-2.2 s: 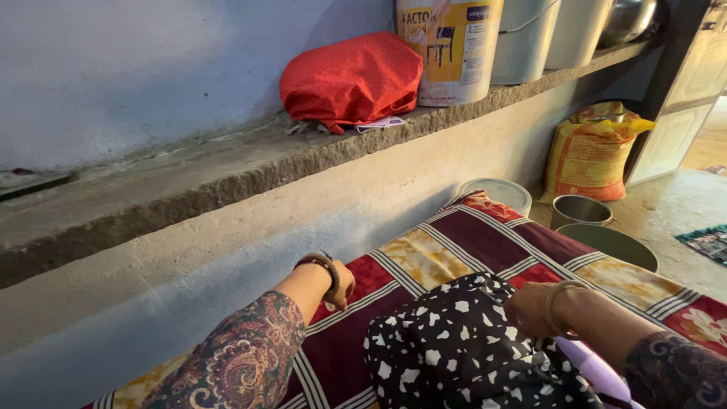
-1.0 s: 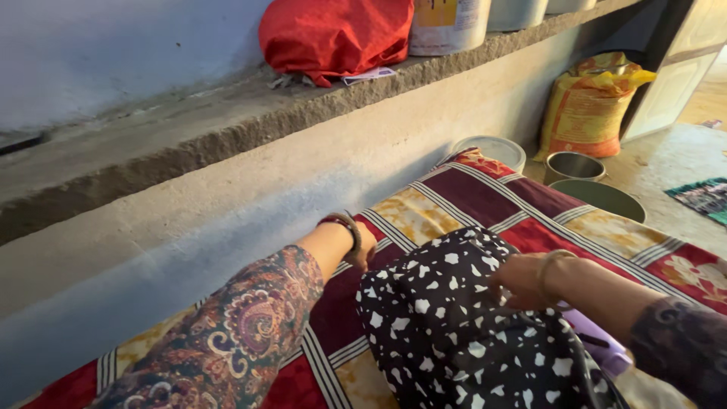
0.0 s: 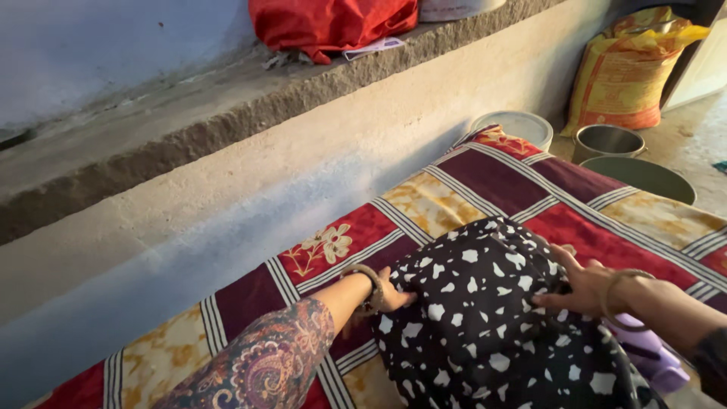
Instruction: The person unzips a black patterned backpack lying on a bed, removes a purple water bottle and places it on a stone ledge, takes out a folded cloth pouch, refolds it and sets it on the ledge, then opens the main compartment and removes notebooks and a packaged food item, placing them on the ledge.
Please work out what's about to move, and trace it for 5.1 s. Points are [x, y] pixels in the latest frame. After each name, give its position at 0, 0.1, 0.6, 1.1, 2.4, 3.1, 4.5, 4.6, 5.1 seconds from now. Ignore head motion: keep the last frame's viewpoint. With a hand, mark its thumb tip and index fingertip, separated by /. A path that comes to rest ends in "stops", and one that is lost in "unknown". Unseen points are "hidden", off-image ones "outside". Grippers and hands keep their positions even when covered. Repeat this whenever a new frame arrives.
black patterned backpack: [491, 324] [490, 321] [485, 319] [465, 300] [438, 289] [444, 297] [433, 259] [428, 252] [422, 252]
purple water bottle: [642, 347] [642, 347] [642, 347] [580, 312] [520, 283] [529, 285] stops
left hand: [415, 301]/[382, 265] [410, 293]/[370, 270] [399, 287]/[352, 310] [386, 253]/[351, 276] [369, 236]/[347, 260] [428, 249]/[410, 223] [459, 237]/[472, 228] [458, 224]/[471, 213] [454, 221]/[479, 217]
right hand: [539, 301]/[552, 247] [545, 302]/[562, 250] [543, 308]/[582, 273] [519, 283]/[550, 256] [503, 244]/[546, 263] [503, 271]/[518, 237] [492, 252]/[490, 247] [490, 239]/[484, 233] [484, 244]/[477, 234]

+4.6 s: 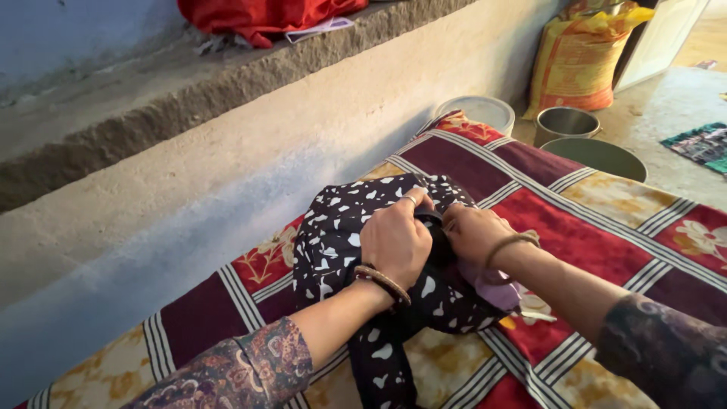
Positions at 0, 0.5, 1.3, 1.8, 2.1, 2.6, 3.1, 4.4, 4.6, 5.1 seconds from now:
black patterned backpack: [386, 250] [380, 250] [373, 253] [375, 259] [378, 255] [379, 258] [379, 259] [392, 280] stops
left hand: [413, 219]/[427, 206] [408, 215]/[435, 209] [403, 227]/[428, 226] [405, 225]/[433, 222] [408, 222]/[433, 218] [424, 219]/[445, 224] [429, 230]/[447, 230] [472, 332]/[465, 337] [477, 304]/[473, 316] [504, 326]/[482, 321]
right hand: [453, 231]/[447, 224] [448, 236]/[441, 226] [456, 235]/[444, 234] [459, 230]/[458, 232] [465, 214]/[450, 210] [480, 241]/[471, 214] [464, 254]/[455, 239] [477, 303]/[473, 298] [479, 296]/[478, 293] [458, 283]/[476, 287]

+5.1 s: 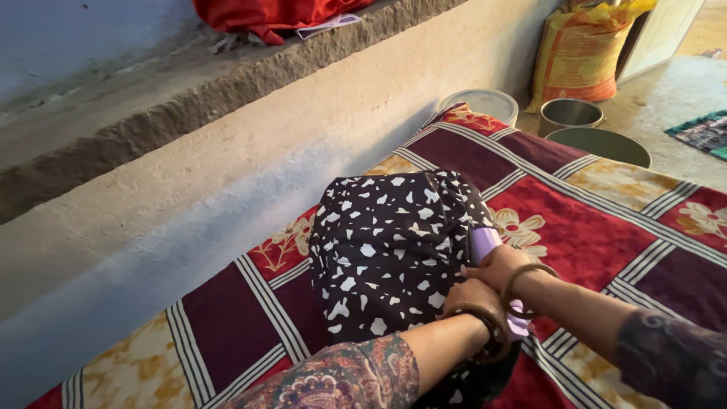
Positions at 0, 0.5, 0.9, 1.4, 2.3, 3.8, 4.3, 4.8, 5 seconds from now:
black patterned backpack: [403, 273] [398, 271] [400, 265] [405, 264] [421, 274] [396, 280] [385, 293] [397, 290] [391, 285]
left hand: [508, 313]/[487, 310] [486, 285]/[483, 298] [470, 288]/[466, 300] [465, 289]/[467, 307] [456, 317]/[458, 335] [391, 315]/[388, 323] [356, 339]/[354, 349] [365, 334]/[363, 344] [372, 341]/[365, 353]
right hand: [463, 273]/[480, 278] [467, 254]/[499, 241] [460, 235]/[486, 248] [451, 258]/[471, 263] [481, 305]/[472, 286] [412, 319]/[400, 299] [394, 345]/[393, 323] [401, 370]/[404, 338] [381, 344]/[381, 322]

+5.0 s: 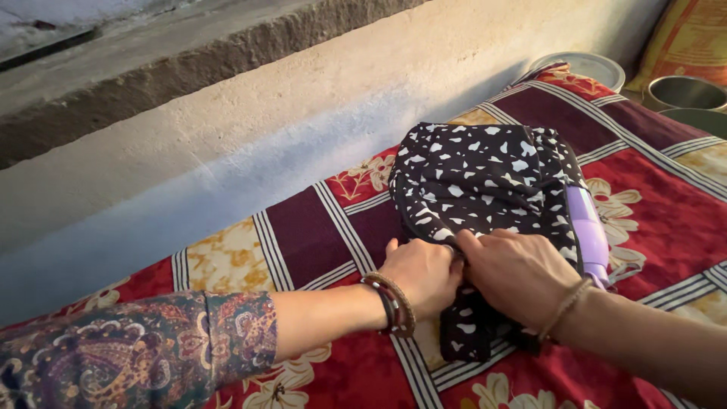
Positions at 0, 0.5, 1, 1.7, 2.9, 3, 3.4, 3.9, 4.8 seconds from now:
black patterned backpack: [488, 218] [476, 216] [477, 217] [464, 214] [483, 207] [483, 207] [487, 212] [496, 221] [496, 216]
left hand: [461, 264]/[448, 276] [415, 243]/[407, 247] [418, 241]/[410, 250] [391, 213]/[383, 220] [387, 190]/[386, 187] [388, 186]/[386, 183] [389, 174]/[389, 172] [394, 207]/[390, 207] [389, 195]/[388, 193]
right hand: [471, 267]/[473, 249] [466, 254]/[480, 243] [424, 246]/[436, 234] [442, 254]/[453, 245] [408, 225]/[412, 216] [414, 224]/[416, 216] [418, 221]/[421, 216] [441, 221]/[445, 217] [396, 251]/[399, 247]

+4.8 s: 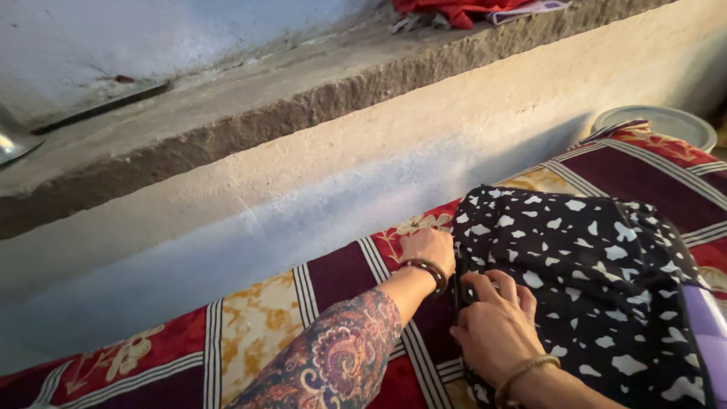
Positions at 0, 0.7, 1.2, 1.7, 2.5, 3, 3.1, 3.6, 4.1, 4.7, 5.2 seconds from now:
black patterned backpack: [579, 301] [563, 304] [571, 317] [594, 323] [575, 324] [568, 319] [566, 321] [569, 313] [569, 320] [570, 322] [575, 299]
purple water bottle: [709, 335] [709, 335] [709, 335] [709, 335] [701, 368] [695, 360] [697, 361] [721, 354] [722, 363] [709, 357] [703, 319]
left hand: [443, 254]/[441, 250] [437, 252]/[437, 241] [484, 245]/[486, 207] [638, 286]/[660, 253] [654, 363]/[718, 303] [640, 359]/[698, 303] [626, 355]/[691, 310] [612, 343]/[658, 296] [554, 277]/[531, 228] [505, 290]/[466, 259] [507, 264]/[505, 255]
right hand: [454, 336]/[457, 329] [476, 323]/[478, 318] [557, 301]/[552, 285] [705, 308]/[715, 294] [661, 335]/[682, 336] [648, 334]/[711, 322] [650, 335]/[712, 318] outside/[677, 303] [684, 328]/[719, 291] [649, 336]/[702, 340] [657, 289]/[694, 303]

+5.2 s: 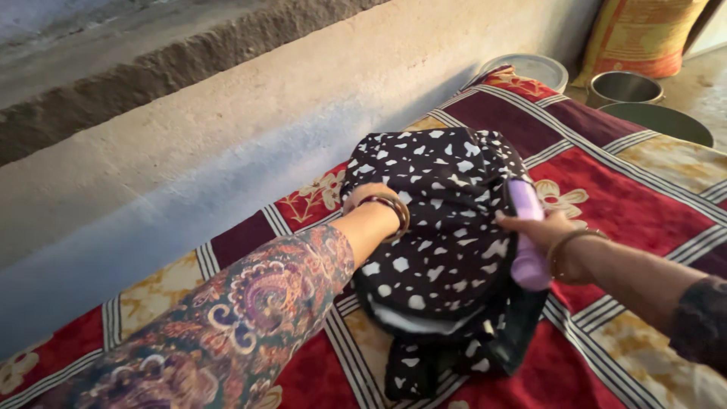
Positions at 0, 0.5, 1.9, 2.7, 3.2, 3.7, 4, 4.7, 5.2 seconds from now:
black patterned backpack: [441, 239] [433, 239] [432, 251] [439, 262] stops
purple water bottle: [527, 234] [522, 244] [525, 260] [547, 250] [559, 224] [528, 171] [470, 32] outside outside
left hand: [388, 219]/[387, 211] [483, 266]/[530, 225] [485, 298]/[542, 265] [546, 294]/[593, 248] [586, 161]/[534, 136] [560, 111]/[466, 96] outside outside outside
right hand: [502, 217]/[533, 224] [523, 260]/[546, 233] [541, 267]/[540, 266] [562, 262]/[549, 238] [531, 272]/[539, 198] [498, 225]/[517, 167] [446, 123]/[467, 82] outside outside

